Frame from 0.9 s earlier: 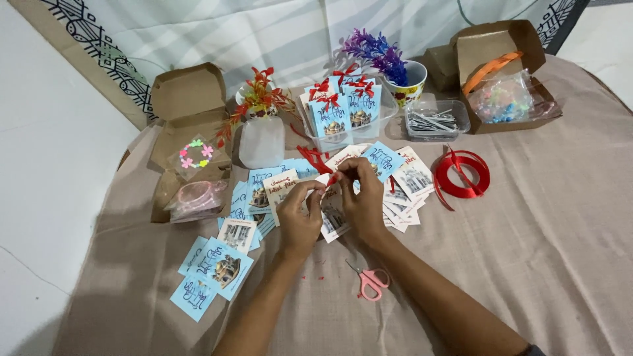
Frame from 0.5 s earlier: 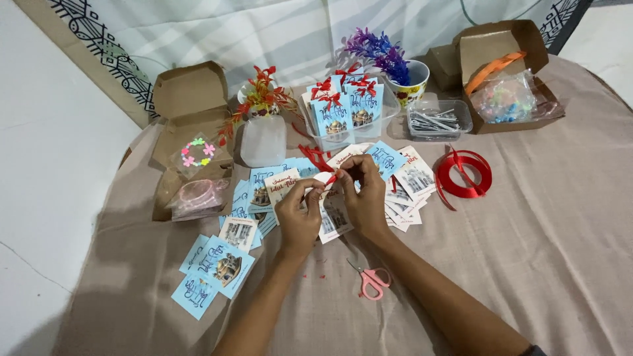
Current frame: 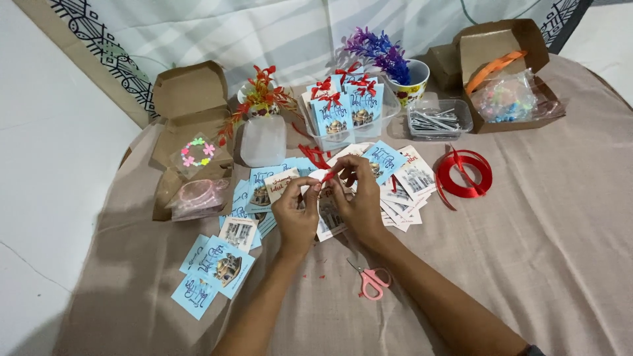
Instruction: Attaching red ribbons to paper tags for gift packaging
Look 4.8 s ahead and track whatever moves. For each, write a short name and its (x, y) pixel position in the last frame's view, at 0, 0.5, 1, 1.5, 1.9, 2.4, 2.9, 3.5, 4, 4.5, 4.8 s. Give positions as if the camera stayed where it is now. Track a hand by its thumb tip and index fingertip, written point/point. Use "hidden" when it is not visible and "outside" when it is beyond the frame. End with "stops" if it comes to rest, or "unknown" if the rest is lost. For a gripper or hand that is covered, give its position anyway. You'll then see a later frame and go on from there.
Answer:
short red ribbon piece: (327, 178) (326, 178) (321, 180) (322, 184) stops
right hand: (333, 180)/(340, 163) (331, 181)/(336, 169) (322, 187)/(330, 169) (327, 181)/(317, 175) (326, 181)/(321, 175) (325, 180)/(319, 175) (326, 180)/(321, 174) (327, 186)/(322, 179) stops

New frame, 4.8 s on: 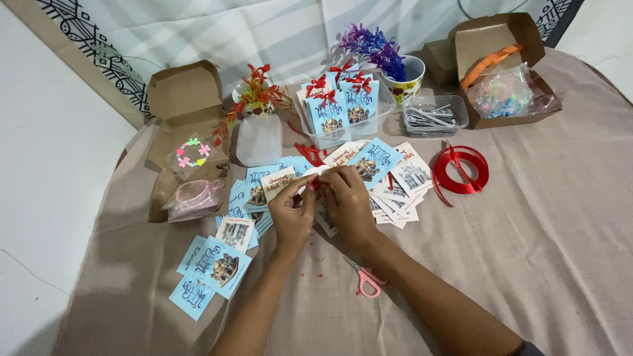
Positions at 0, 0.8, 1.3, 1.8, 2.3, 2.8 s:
left hand: (313, 188)/(319, 172) (316, 185)/(320, 172) (315, 183)/(320, 172) (314, 181)/(319, 173) (313, 182)/(308, 164) (312, 185)/(311, 172)
right hand: (323, 183)/(318, 179) (322, 181)/(319, 176) (326, 176)/(325, 175) (330, 179)/(328, 178) (328, 180)/(329, 170) (326, 176)/(324, 174)

